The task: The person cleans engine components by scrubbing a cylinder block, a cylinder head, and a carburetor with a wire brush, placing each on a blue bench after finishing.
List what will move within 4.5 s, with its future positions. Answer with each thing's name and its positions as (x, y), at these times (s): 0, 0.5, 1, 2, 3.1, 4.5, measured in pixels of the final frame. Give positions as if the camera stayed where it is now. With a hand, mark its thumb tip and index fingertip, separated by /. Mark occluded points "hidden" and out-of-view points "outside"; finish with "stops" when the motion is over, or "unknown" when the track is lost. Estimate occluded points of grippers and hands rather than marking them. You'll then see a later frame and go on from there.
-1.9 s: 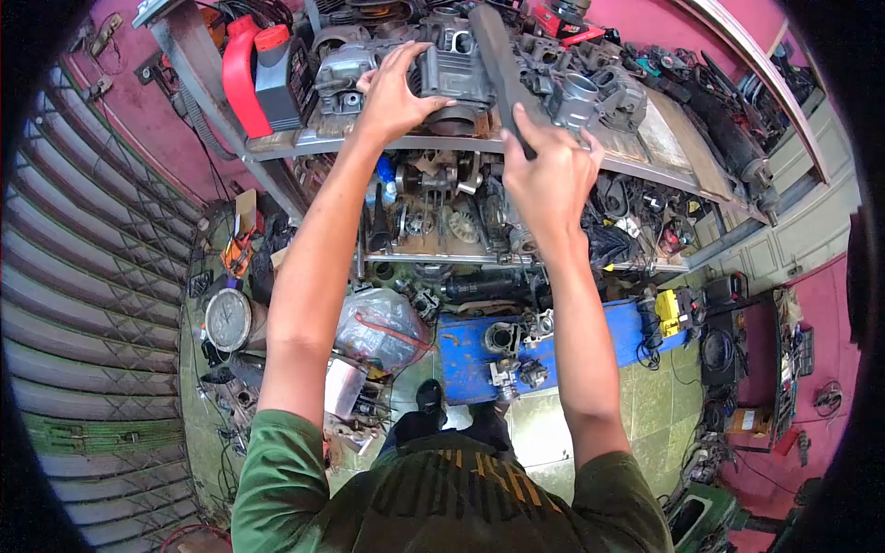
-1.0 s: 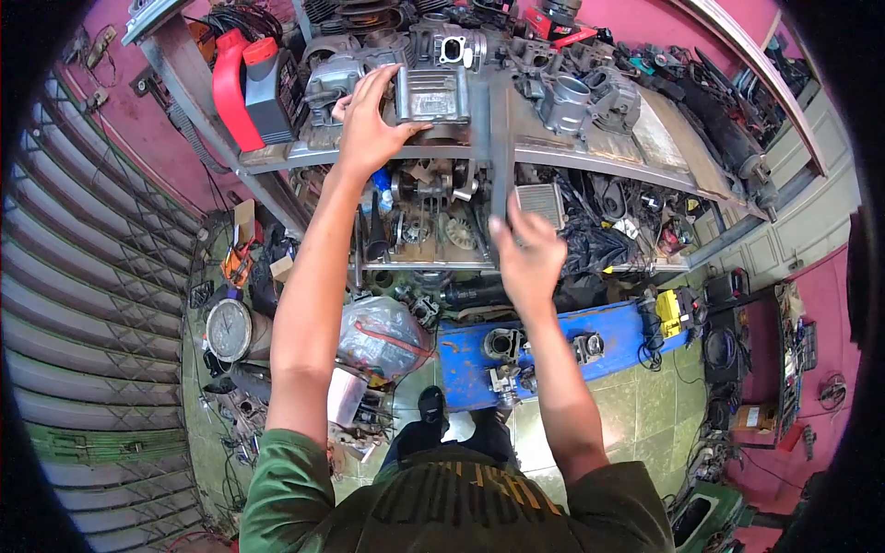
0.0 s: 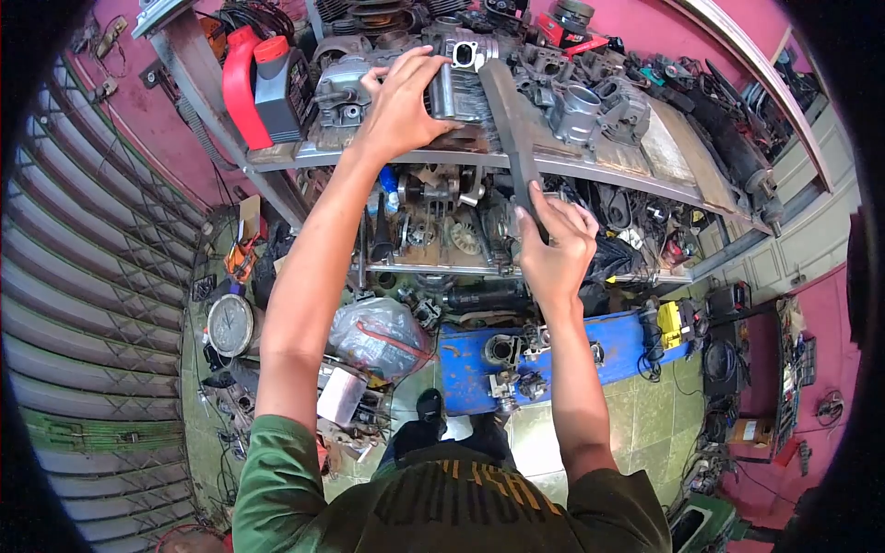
long-handled wire brush: (514, 135) (525, 113) (507, 140) (468, 88) (476, 149) (507, 112)
grey finned cylinder block: (462, 97) (462, 100) (450, 109) (442, 109) (460, 109) (461, 103)
left hand: (456, 123)/(447, 60) (436, 125)/(446, 73) (443, 140)/(425, 94) (432, 140)/(428, 111) (434, 151)/(441, 130) (441, 146)/(443, 122)
right hand: (520, 215)/(531, 186) (526, 183)/(539, 156) (504, 215)/(515, 187) (489, 146)/(494, 116) (495, 217)/(497, 186) (519, 186)/(520, 156)

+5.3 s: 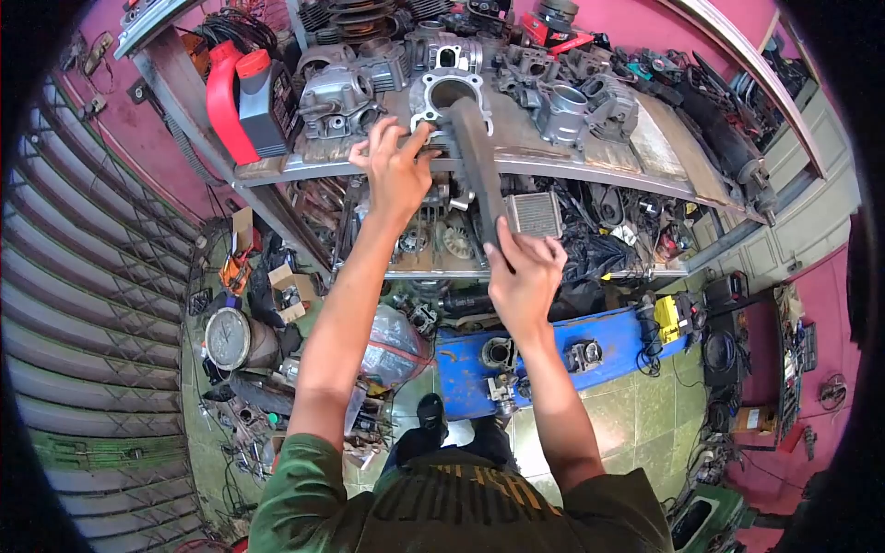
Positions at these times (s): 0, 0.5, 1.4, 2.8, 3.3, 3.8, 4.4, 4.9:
long-handled wire brush: (480, 173) (497, 147) (514, 98) (482, 95) (450, 159) (450, 147) (491, 112) (499, 146)
left hand: (430, 153)/(430, 129) (430, 142)/(428, 117) (435, 82)/(422, 68) (435, 127)/(409, 74) (445, 154)/(420, 99) (444, 142)/(421, 91) stops
right hand: (491, 247)/(502, 219) (509, 215)/(518, 187) (520, 162)/(528, 135) (495, 173)/(501, 132) (481, 237)/(480, 202) (482, 225)/(484, 189) (495, 190)/(502, 159) (492, 225)/(501, 195)

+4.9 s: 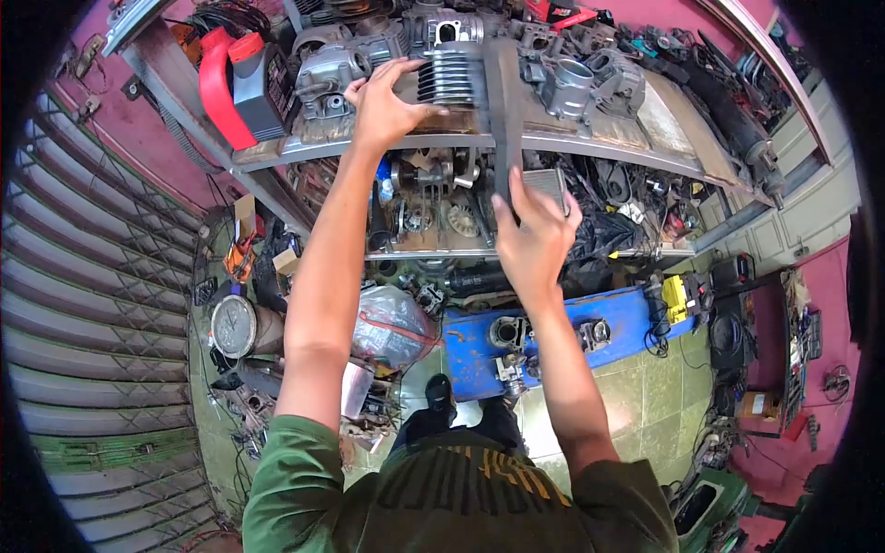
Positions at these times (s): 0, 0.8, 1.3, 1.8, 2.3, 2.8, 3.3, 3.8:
long-handled wire brush: (505, 118) (527, 137) (517, 75) (482, 95) (588, 82) (569, 38) stops
grey finned cylinder block: (451, 79) (460, 79) (459, 75) (450, 89) (459, 81) (459, 79) (460, 82) (465, 93)
left hand: (446, 115)/(420, 64) (446, 115)/(418, 65) (448, 113)/(421, 63) (446, 124)/(424, 72) (447, 118)/(422, 67) (447, 117)/(419, 65) (445, 116)/(421, 63) (445, 118)/(446, 63)
right hand: (499, 201)/(508, 170) (522, 195)/(534, 171) (520, 152)/(537, 119) (490, 185)/(496, 153) (593, 134)/(600, 114) (573, 65)/(581, 62) (519, 80)/(525, 33) (502, 116)/(487, 60)

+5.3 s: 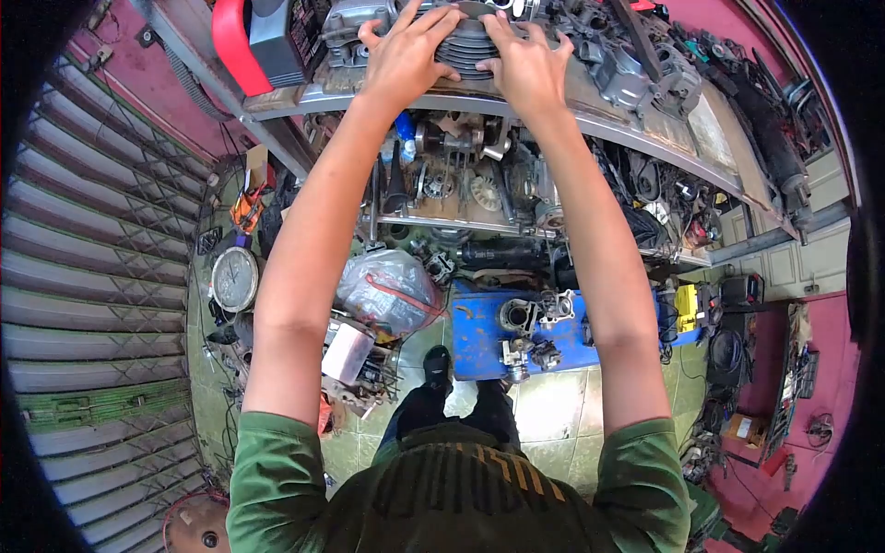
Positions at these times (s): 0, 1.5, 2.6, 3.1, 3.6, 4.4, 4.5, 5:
grey finned cylinder block: (467, 44) (448, 40) (442, 35) stops
left hand: (440, 75)/(446, 19) (429, 52)/(438, 7) (495, 167)/(500, 165) (518, 315)/(518, 315) (545, 330)/(553, 322) (605, 338)/(606, 337) (605, 340)/(606, 339) (589, 340)/(591, 335)
right hand: (487, 57)/(485, 16) (473, 52)/(470, 10) (522, 180)/(518, 152) (528, 323)/(526, 316) (553, 331)/(557, 317) (615, 341)/(614, 338) (613, 341)/(613, 338) (599, 341)/(600, 338)

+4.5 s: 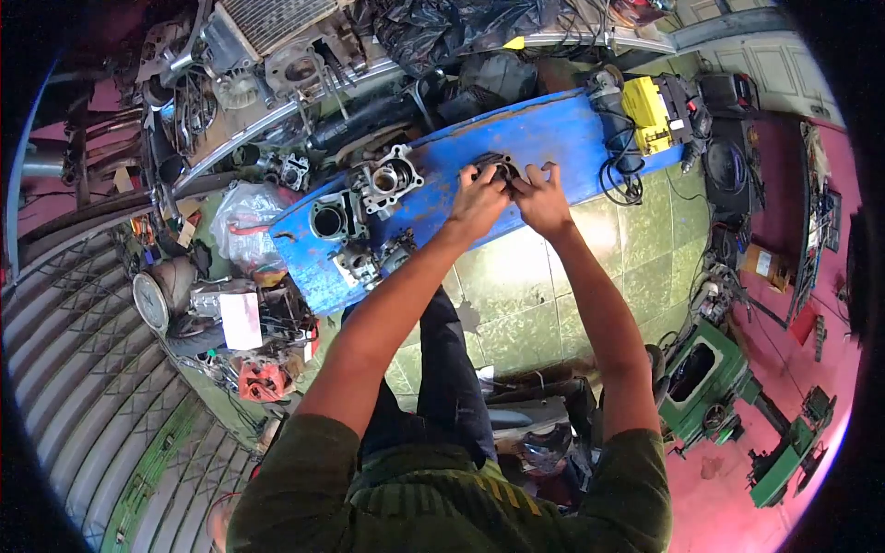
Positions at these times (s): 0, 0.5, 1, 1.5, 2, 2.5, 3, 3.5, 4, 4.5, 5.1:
grey finned cylinder block: (496, 174) (475, 178) (473, 181) (427, 179) hidden hidden hidden hidden hidden hidden hidden
left hand: (498, 200)/(500, 198) (464, 211)/(467, 201) (472, 215)/(479, 206) (412, 228)/(424, 217) unknown
right hand: (514, 199)/(515, 192) (484, 208)/(483, 202) (494, 207)/(495, 208) (471, 233)/(465, 231) unknown

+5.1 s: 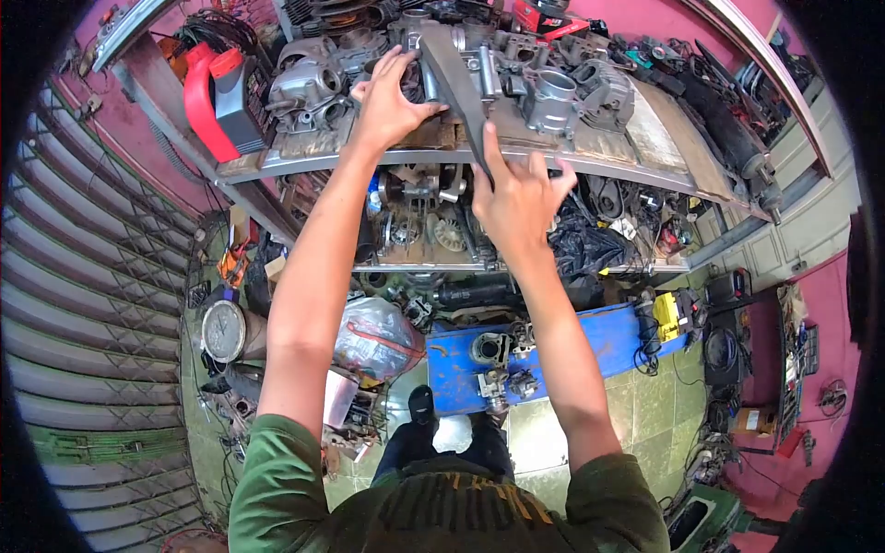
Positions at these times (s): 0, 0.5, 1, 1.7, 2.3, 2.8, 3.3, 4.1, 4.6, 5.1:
long-handled wire brush: (460, 94) (476, 100) (473, 118) (483, 116) (511, 90) (501, 109) (518, 152) (515, 138) (504, 134) (507, 140)
grey finned cylinder block: (456, 77) (452, 84) (456, 81) (470, 81) (480, 82) (468, 84) (471, 87) (471, 112) (460, 100) (465, 102)
left hand: (444, 109)/(415, 52) (444, 109)/(424, 53) (441, 114)/(420, 56) (448, 111)/(440, 54) (460, 114)/(456, 57) (455, 113)/(448, 59) (458, 113)/(450, 60) (443, 148)/(452, 94) (431, 130)/(444, 79) (453, 128)/(445, 94)
right hand: (482, 168)/(488, 127) (492, 178)/(497, 139) (478, 196)/(485, 160) (486, 203)/(495, 171) (509, 177)/(522, 139) (505, 197)/(511, 164) (519, 226)/(534, 199) (517, 222)/(532, 192) (507, 205)/(520, 176) (508, 215)/(521, 185)

